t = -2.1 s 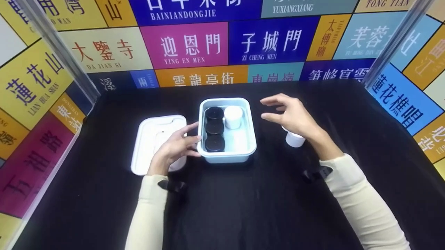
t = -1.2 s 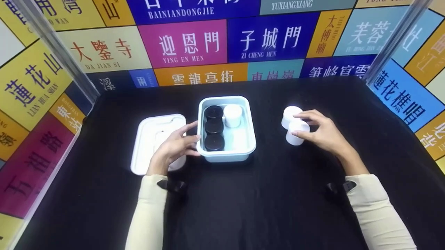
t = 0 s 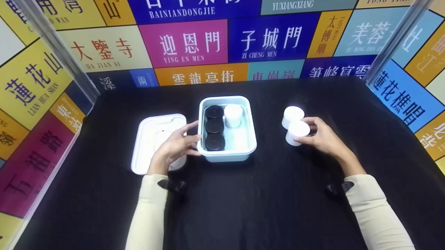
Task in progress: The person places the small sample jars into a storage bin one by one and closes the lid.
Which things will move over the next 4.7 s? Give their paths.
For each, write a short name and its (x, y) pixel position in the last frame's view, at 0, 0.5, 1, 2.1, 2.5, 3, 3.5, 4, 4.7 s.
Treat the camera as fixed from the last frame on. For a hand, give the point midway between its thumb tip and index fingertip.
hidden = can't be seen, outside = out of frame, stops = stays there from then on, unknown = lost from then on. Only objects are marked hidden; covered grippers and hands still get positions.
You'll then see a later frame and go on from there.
small white jar: (298, 133) (295, 131) (289, 129) (262, 116) (254, 115) (244, 111) (236, 114) (234, 121) (235, 128)
right hand: (303, 127) (301, 125) (295, 122) (265, 110) (256, 109) (246, 105) (241, 109) (239, 117) (239, 124)

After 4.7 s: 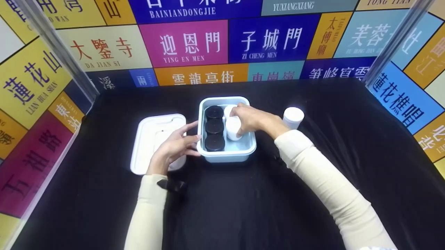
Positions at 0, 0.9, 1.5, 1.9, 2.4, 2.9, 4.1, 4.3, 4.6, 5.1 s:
small white jar: (293, 117) (293, 117) (293, 117) (293, 117) (293, 117) (293, 119) (289, 116) (288, 114) (287, 109) (282, 100)
right hand: (239, 125) (245, 113) (270, 107) (286, 106) (297, 104) (300, 110) (293, 109) (291, 107) (290, 103) (284, 94)

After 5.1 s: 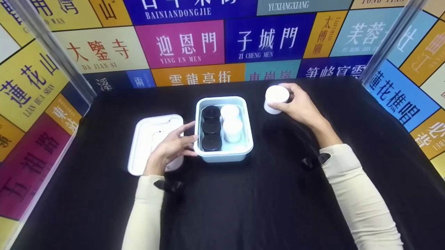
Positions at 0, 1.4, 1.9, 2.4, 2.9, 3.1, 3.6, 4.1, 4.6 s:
small white jar: (276, 99) (245, 114) (236, 129) (234, 137) (234, 139) stops
left hand: (202, 127) (202, 126) (202, 127) (202, 127) (202, 127) (202, 127) (200, 126) (156, 121) (137, 135)
right hand: (280, 93) (246, 110) (239, 124) (236, 134) (238, 138) (238, 139) (227, 132) (200, 123) (179, 142)

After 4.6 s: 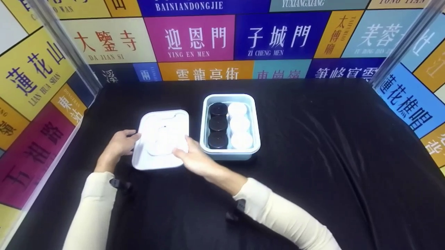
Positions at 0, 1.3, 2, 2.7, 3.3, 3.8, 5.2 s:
white plastic bin lid: (161, 139) (156, 128) (200, 100) (220, 90) (223, 96) (232, 106) (229, 123)
left hand: (142, 129) (133, 128) (172, 99) (195, 101) (202, 102) (204, 99) (206, 106)
right hand: (185, 138) (191, 127) (238, 100) (261, 93) (266, 91) (270, 95) (260, 118)

